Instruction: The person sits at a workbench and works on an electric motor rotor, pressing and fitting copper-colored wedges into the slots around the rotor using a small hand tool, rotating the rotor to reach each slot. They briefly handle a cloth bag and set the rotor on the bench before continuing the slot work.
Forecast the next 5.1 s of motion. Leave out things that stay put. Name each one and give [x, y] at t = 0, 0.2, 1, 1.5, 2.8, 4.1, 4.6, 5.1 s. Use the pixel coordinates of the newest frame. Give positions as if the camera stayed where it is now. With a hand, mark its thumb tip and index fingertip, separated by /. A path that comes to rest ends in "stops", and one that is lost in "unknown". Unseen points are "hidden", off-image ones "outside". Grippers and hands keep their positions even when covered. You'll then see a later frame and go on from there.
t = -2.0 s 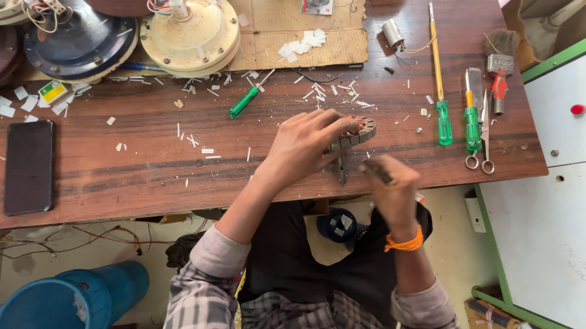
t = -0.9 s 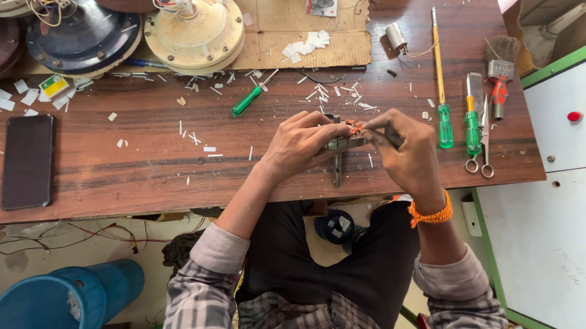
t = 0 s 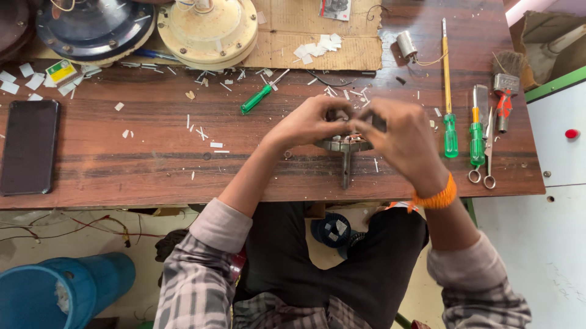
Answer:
small dark hand tool: [376, 122] [373, 151] [368, 186] [401, 186] [360, 189] [393, 165] [371, 114] [384, 147]
left hand: [353, 128]/[352, 122] [346, 134]/[354, 127] [347, 156]/[358, 127] [336, 166]/[347, 144] [340, 150]/[351, 141] [333, 166]/[350, 143] [349, 163]/[347, 141] [351, 145]/[360, 135]
right hand: [350, 124]/[362, 118] [348, 151]/[357, 146] [354, 175]/[356, 173] [379, 173]/[382, 169] [341, 184]/[347, 179] [369, 157]/[372, 152] [353, 119]/[361, 112] [355, 146]/[362, 139]

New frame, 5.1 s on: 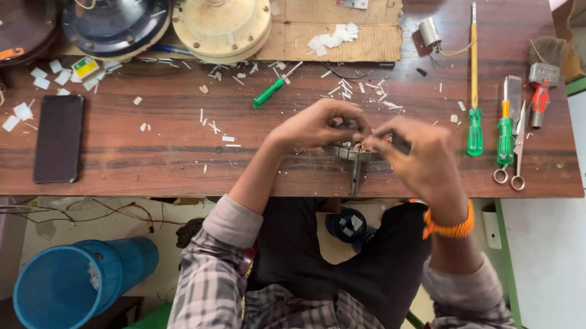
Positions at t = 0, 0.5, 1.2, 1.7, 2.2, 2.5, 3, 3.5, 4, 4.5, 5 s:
small dark hand tool: [398, 143] [370, 182] [409, 179] [396, 125] [400, 133] [385, 181] [391, 188] [408, 170] [412, 124] [388, 112] [392, 165]
left hand: [364, 139]/[374, 130] [359, 159]/[360, 138] [350, 152]/[367, 135] [363, 162]/[361, 144] [364, 139]/[371, 132] [358, 141]/[368, 132] [368, 165]/[379, 136] [357, 160]/[369, 139] [354, 160]/[364, 140] [371, 136]/[359, 118] [360, 143]/[370, 135]
right hand: [368, 141]/[376, 133] [357, 174]/[359, 168] [391, 165]/[394, 157] [375, 121]/[381, 115] [370, 131]/[379, 125] [363, 174]/[367, 166] [381, 182]/[380, 178] [385, 155]/[388, 151] [385, 128]/[391, 124] [365, 119]/[381, 113] [366, 157]/[374, 148]

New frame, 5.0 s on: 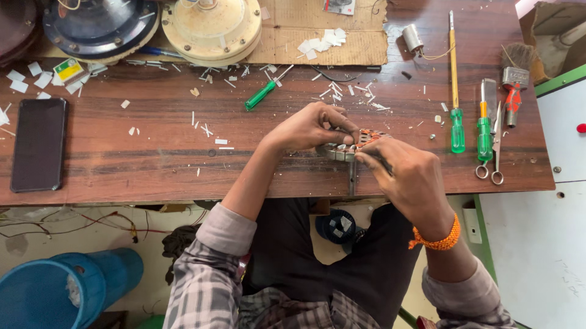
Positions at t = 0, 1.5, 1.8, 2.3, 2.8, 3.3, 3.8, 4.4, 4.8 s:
small dark hand tool: [383, 163] [414, 176] [404, 156] [379, 117] [381, 168] [379, 187] [415, 178] [414, 153] [387, 119]
left hand: [351, 143]/[359, 135] [349, 158]/[358, 139] [349, 157]/[358, 138] [357, 133]/[347, 120] [350, 143]/[358, 135] [350, 171]/[366, 139] [362, 165]/[358, 139] [354, 161]/[361, 142] [359, 163]/[356, 141]
right hand: [358, 156]/[365, 147] [394, 164]/[399, 161] [380, 145]/[388, 142] [357, 118]/[366, 113] [356, 165]/[364, 157] [368, 179]/[370, 177] [397, 169]/[398, 165] [386, 143]/[389, 138] [361, 121]/[366, 115]

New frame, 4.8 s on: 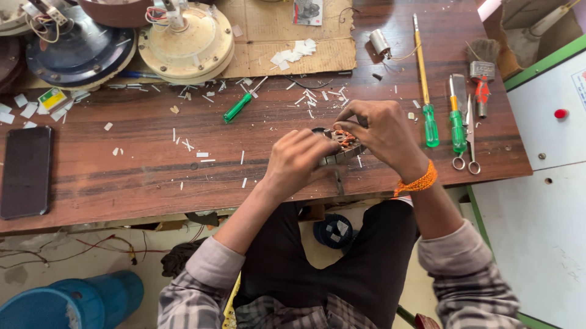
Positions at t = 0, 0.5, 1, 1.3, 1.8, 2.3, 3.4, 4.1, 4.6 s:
small dark hand tool: [360, 120] [352, 139] [352, 182] [356, 190] [371, 175] [367, 129] [351, 166] [398, 184] [379, 135]
left hand: [338, 164]/[332, 142] [332, 143]/[337, 132] [331, 146]/[339, 138] [337, 171]/[344, 139] [313, 162]/[322, 140] [318, 162]/[327, 141] [328, 143]/[337, 134] [332, 163]/[334, 142] [333, 164]/[334, 144]
right hand: [335, 124]/[340, 118] [329, 144]/[340, 136] [334, 179]/[341, 178] [344, 186]/[349, 185] [349, 169]/[346, 161] [344, 125]/[343, 120] [329, 164]/[333, 157] [375, 173]/[375, 169] [353, 128]/[356, 122]

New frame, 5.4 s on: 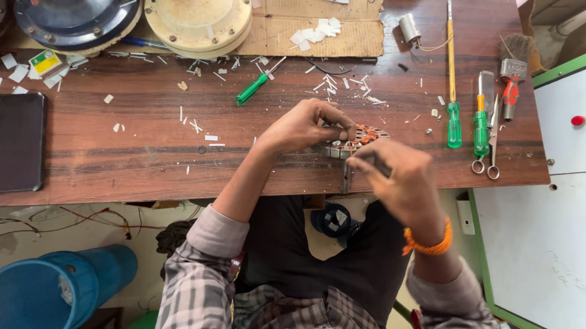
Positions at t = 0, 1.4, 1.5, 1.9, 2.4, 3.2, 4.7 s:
small dark hand tool: [378, 164] [396, 137] [391, 123] [377, 113] [373, 159] [368, 175] [372, 184]
left hand: [348, 137]/[355, 130] [337, 155]/[350, 134] [339, 154]/[351, 134] [358, 134]/[345, 123] [347, 138]/[356, 129] [346, 140]/[355, 130] [326, 148]/[338, 127]
right hand: [353, 160]/[361, 153] [368, 129]/[377, 129] [365, 119]/[373, 119] [350, 115]/[361, 108] [348, 154]/[354, 145] [345, 163]/[354, 161] [358, 172]/[363, 166]

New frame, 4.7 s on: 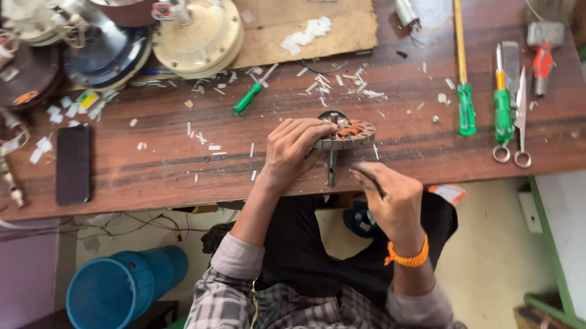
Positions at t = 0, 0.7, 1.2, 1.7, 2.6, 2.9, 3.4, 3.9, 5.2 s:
slotted motor rotor with copper windings and shaft: [340, 135] [344, 135] [344, 134] [346, 134] [345, 134] [351, 132] [350, 132] [344, 135] [351, 132]
small dark hand tool: [373, 181] [372, 169] [386, 136] [375, 108] [366, 94] [365, 87] [359, 157] [378, 179] [410, 138]
left hand: [325, 147]/[331, 125] [334, 151]/[335, 128] [337, 148]/[341, 126] [338, 148]/[342, 125] [352, 145]/[339, 128] [351, 112]/[348, 102] [346, 128]/[355, 116] [345, 153]/[351, 121] [350, 153]/[348, 130]
right hand: [357, 170]/[362, 163] [355, 156]/[359, 152] [360, 130]/[364, 123] [349, 115]/[350, 109] [347, 98]/[356, 92] [348, 96]/[361, 89] [335, 151]/[346, 147] [365, 169]/[368, 167] [379, 129]/[379, 122]

